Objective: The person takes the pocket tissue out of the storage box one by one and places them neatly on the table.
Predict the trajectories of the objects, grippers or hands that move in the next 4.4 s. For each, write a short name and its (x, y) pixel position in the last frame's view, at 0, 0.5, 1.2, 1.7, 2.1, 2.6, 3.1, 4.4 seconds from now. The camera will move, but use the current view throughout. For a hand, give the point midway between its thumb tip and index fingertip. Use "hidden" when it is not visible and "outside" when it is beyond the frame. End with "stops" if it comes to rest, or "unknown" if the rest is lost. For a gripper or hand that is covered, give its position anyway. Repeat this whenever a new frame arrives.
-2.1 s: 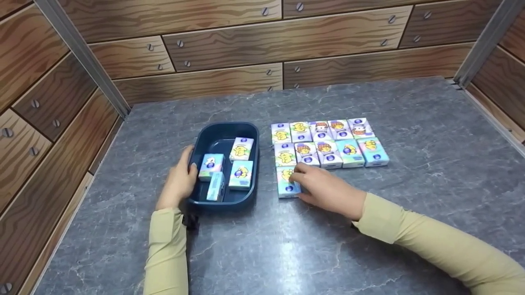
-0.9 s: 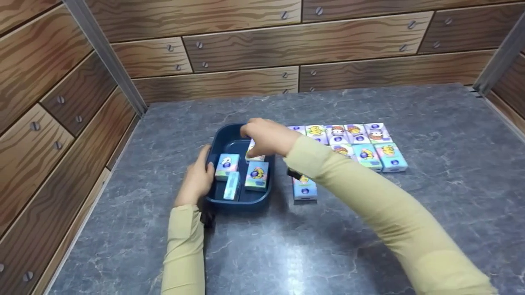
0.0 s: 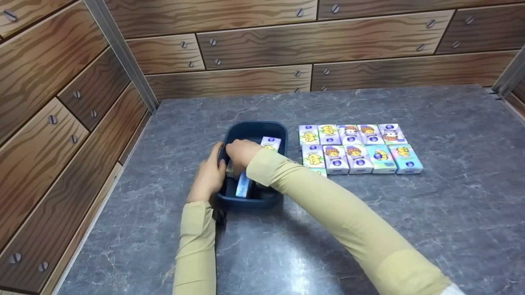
blue and pink tissue pack with white character: (232, 170) (234, 166) (250, 150) (303, 152) (359, 179) (362, 200) (363, 199) (349, 184)
right hand: (242, 170) (243, 166) (254, 155) (301, 158) (352, 182) (360, 207) (365, 208) (347, 195)

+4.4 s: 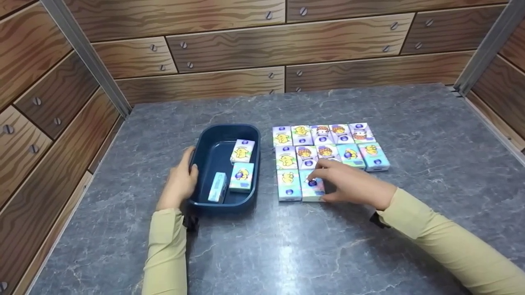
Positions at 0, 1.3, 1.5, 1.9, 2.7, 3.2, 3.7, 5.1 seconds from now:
light blue tissue pack with white character: (217, 187) (217, 187) (217, 187) (217, 187) (214, 194) (215, 195) (215, 192) (298, 161)
right hand: (319, 195) (296, 175) (279, 170) (246, 176) (223, 198) (226, 197) (225, 192) (306, 168)

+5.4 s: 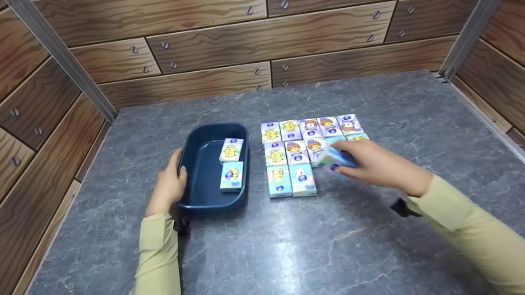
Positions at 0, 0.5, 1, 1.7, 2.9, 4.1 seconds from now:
light blue tissue pack with white character: (337, 158) (354, 184) (357, 187) (344, 189) (327, 177) (319, 182)
right hand: (335, 167) (353, 181) (354, 181) (350, 191) (339, 191) (260, 156)

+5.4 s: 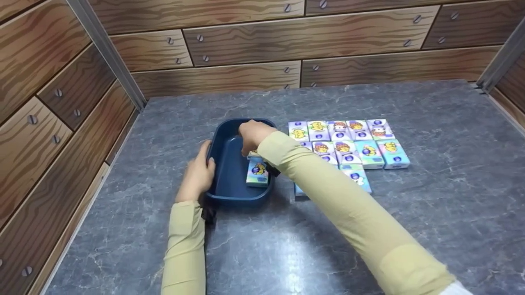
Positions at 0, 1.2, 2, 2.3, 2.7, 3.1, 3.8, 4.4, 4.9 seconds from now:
purple tissue pack with yellow character: (254, 152) (257, 160) (254, 157) (257, 150) (267, 143) (289, 142) (386, 154) (408, 187) (402, 196)
right hand: (251, 152) (261, 159) (260, 152) (267, 148) (278, 143) (300, 145) (389, 157) (413, 184) (409, 204)

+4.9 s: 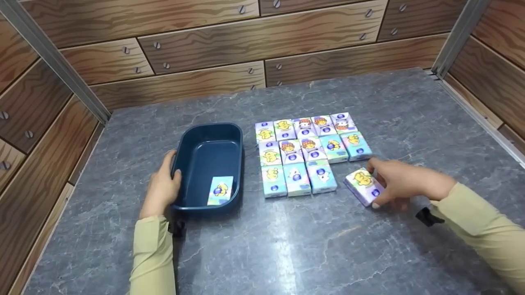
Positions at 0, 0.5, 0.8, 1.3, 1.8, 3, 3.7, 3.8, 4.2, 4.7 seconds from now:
purple tissue pack with yellow character: (365, 186) (347, 177) (344, 173) stops
right hand: (372, 193) (360, 191) (357, 192) (358, 188) (316, 158) (205, 183) (217, 196) (218, 197) (224, 197) (228, 193)

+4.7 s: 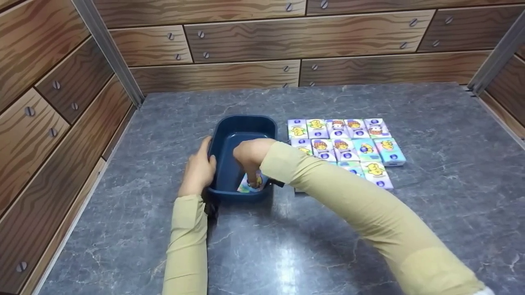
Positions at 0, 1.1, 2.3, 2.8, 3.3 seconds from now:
blue tissue pack with yellow character: (252, 182) (260, 155) (425, 178) (411, 183) (405, 183)
right hand: (259, 183) (265, 156) (426, 174) (417, 184) (414, 184)

